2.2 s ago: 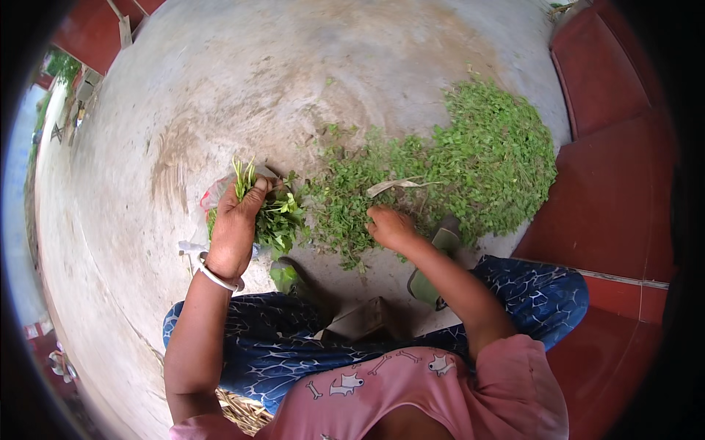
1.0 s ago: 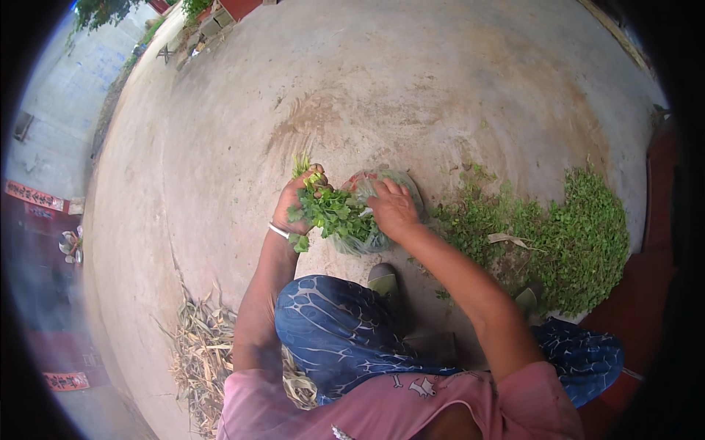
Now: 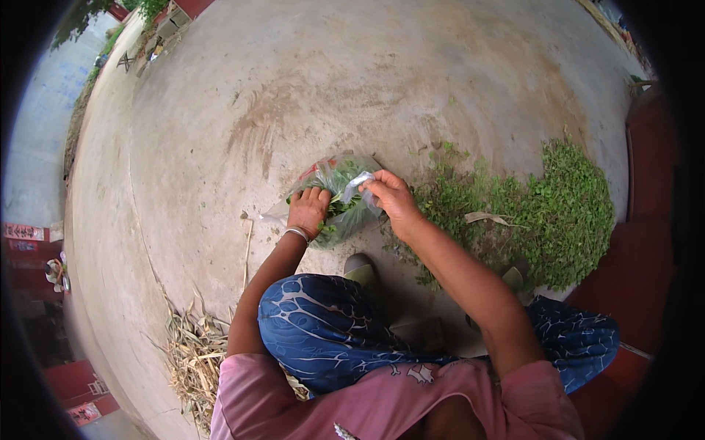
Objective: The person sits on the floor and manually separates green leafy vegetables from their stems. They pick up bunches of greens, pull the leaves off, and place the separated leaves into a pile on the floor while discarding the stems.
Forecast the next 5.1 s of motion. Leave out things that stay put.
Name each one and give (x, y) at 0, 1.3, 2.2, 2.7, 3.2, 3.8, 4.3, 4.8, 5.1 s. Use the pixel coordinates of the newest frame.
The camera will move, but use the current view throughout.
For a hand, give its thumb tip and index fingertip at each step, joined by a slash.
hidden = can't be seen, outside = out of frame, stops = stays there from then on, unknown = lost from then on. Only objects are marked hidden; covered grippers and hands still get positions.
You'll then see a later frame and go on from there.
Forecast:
large bunch of leafy greens: (328, 209) (314, 200) stops
dry pale husk strip: (489, 218) (489, 218) (461, 225) (465, 226) (465, 226) (464, 206) (428, 282) stops
left hand: (321, 207)/(324, 197) (327, 176)/(324, 170) (439, 229)/(442, 207) (421, 228)/(420, 207) (422, 229)/(421, 209) (428, 221)/(424, 202) (431, 226)/(427, 208) (421, 224)/(415, 207) (437, 226)/(434, 213)
right hand: (367, 182)/(365, 185) (517, 242)/(526, 234) (444, 235)/(440, 221) (480, 210)/(478, 191) (470, 194)/(476, 185) (495, 200)/(493, 203) (454, 262)/(455, 253) (453, 232)/(455, 231) (470, 222)/(467, 224)

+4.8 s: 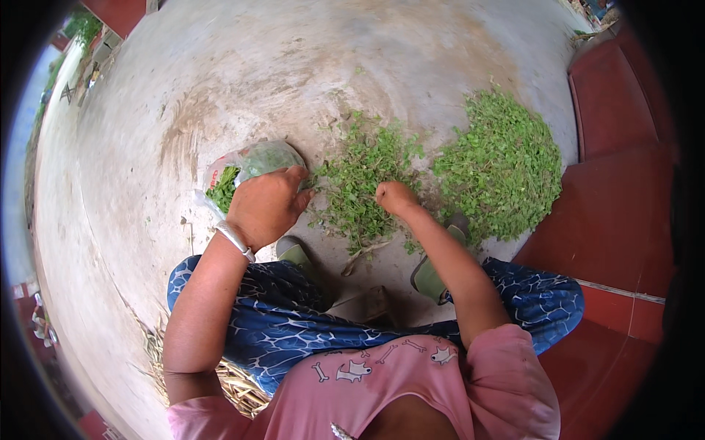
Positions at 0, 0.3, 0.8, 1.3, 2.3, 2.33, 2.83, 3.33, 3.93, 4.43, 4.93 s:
small bunch of green sprigs: hidden (367, 205) (352, 193) (339, 189) (326, 162) (324, 163) (371, 203) (364, 189) (361, 186) (339, 171) (334, 163)
thin green sprig: hidden hidden hidden hidden (428, 158) (428, 160) (383, 204) (377, 192) (373, 185) (393, 164) hidden
left hand: (308, 194)/(303, 178) (325, 193)/(323, 180) (350, 186)/(349, 186) (333, 190)/(332, 188) (327, 161)/(327, 163) (331, 162)/(330, 162) (377, 194)/(375, 178) (365, 192)/(359, 188) (352, 195)/(346, 186) (339, 173)/(339, 167) (336, 161)/(332, 165)
right hand: (379, 198)/(381, 197) (380, 184)/(379, 187) (372, 180)/(368, 179) (347, 184)/(346, 187) (442, 167)/(440, 171) (442, 168)/(439, 172) (393, 197)/(390, 203) (398, 197)/(392, 178) (392, 185)/(384, 184) (407, 169)/(400, 175) (395, 194)/(392, 190)

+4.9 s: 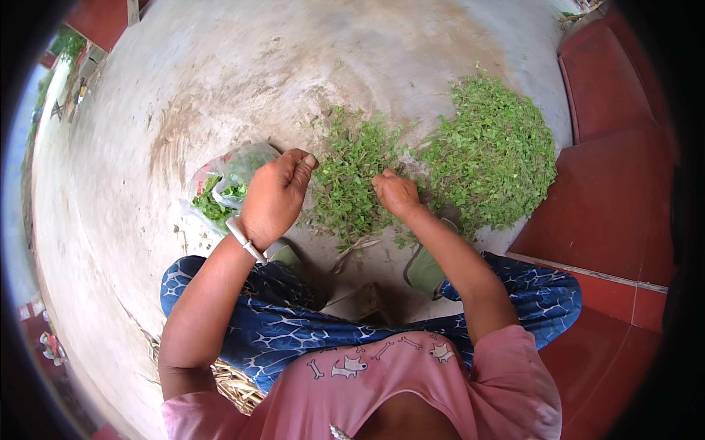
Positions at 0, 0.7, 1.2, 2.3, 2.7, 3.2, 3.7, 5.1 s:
small bunch of green sprigs: (308, 165) (314, 178) hidden hidden (237, 157) (274, 166) (331, 200) (322, 191)
thin green sprig: hidden hidden hidden hidden hidden (396, 199) (358, 207) hidden
left hand: (310, 163)/(308, 166) (318, 179)/(320, 177) (335, 197)/(337, 191) (276, 141)/(281, 146) (253, 144)/(252, 157) (291, 166)/(284, 172) (336, 203)/(332, 194) (332, 199)/(326, 201)
right hand: (382, 189)/(379, 184) (361, 201)/(362, 201) (350, 185)/(352, 186) (403, 171)/(400, 159) (424, 205)/(425, 198) (399, 205)/(402, 200) (378, 211)/(377, 209) (364, 191)/(359, 172)

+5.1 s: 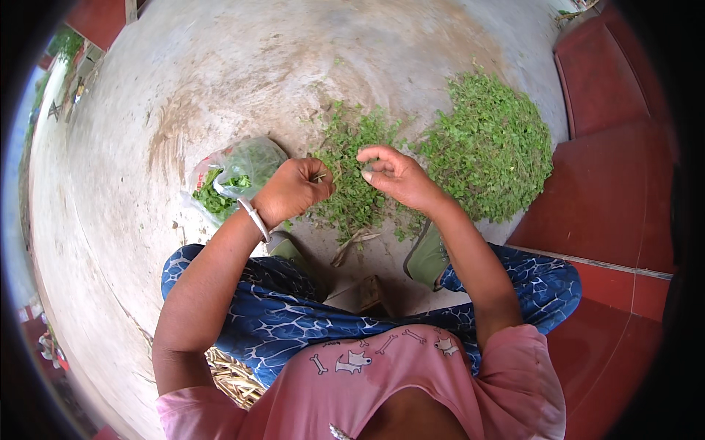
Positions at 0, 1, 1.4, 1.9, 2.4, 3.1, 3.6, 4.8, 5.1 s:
small bunch of green sprigs: (324, 180) (332, 183) (340, 183) (292, 172) (282, 162) (320, 167) (328, 174) (310, 165) (309, 167)
left hand: (334, 189)/(328, 190) (333, 175)/(337, 180) (334, 184)/(339, 189) (295, 152)/(295, 160) (297, 163)/(293, 163) (328, 169)/(326, 163) (337, 178)/(335, 168) (308, 153)/(310, 157) (307, 147)/(308, 151)
right hand: (365, 181)/(360, 163) (355, 172)/(353, 179) (350, 173)/(349, 179) (334, 188)/(331, 183) (430, 159)/(436, 150) (379, 172)/(381, 165) (361, 178)/(362, 174) (347, 187)/(344, 177) (437, 158)/(437, 140)

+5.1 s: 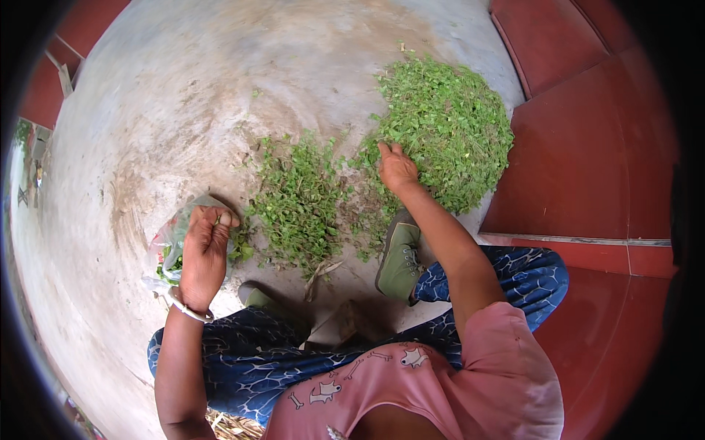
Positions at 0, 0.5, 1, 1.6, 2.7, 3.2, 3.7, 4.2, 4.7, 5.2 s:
small bunch of green sprigs: (235, 236) (229, 241) (208, 236) (212, 230) (258, 225) (275, 252) (273, 263) (273, 254) (233, 254) (236, 250)
leafy green sprig: hidden (369, 149) (352, 142) hidden hidden hidden hidden hidden hidden hidden
leafy green sprig: hidden hidden hidden (368, 185) (300, 231) (284, 252) (283, 258) hidden hidden hidden
left hand: (227, 218)/(230, 220) (211, 205)/(223, 215) (211, 201)/(210, 212) (230, 220)/(220, 231) (264, 220)/(274, 221) (284, 244)/(290, 249) (282, 248)/(288, 251) (278, 243)/(277, 238) (224, 211)/(236, 218) (222, 209)/(233, 217)
right hand: (383, 166)/(379, 146) (375, 155)/(373, 142) (359, 150)/(357, 154) (367, 185)/(370, 177) (315, 220)/(314, 219) (293, 240)/(299, 243) (286, 242)/(295, 246) (278, 236)/(287, 240) (299, 249)/(298, 234) (271, 260)/(267, 262)

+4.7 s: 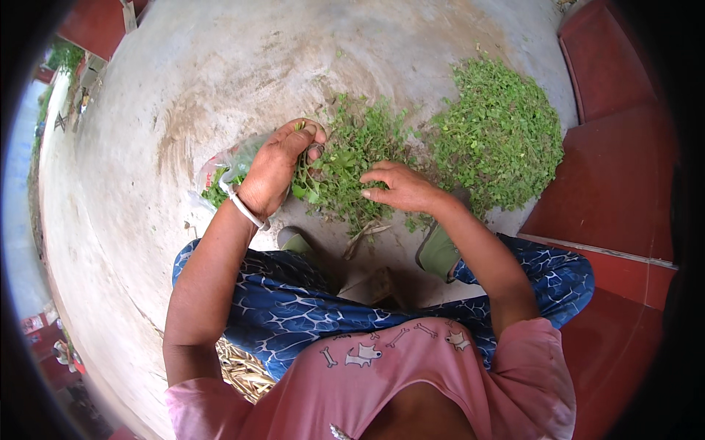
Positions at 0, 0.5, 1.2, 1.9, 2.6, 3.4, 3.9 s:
small bunch of green sprigs: (308, 174) (306, 177) (300, 172) (304, 161) (303, 156) (324, 179) (316, 179)
green sprig with yellowed leaves: hidden hidden hidden (412, 148) (419, 151) (350, 155) (346, 151)
left hand: (313, 130)/(322, 140) (309, 130)/(316, 142) (301, 129)/(309, 143) (314, 138)/(316, 150) (316, 142)/(314, 149) (346, 164)/(346, 165) (334, 160)/(338, 164)
right hand: (363, 194)/(363, 181) (335, 197)/(327, 201) (377, 186)/(380, 165) (420, 156)/(421, 151) (429, 140)/(422, 141) (351, 145)/(331, 147) (352, 149)/(326, 148)

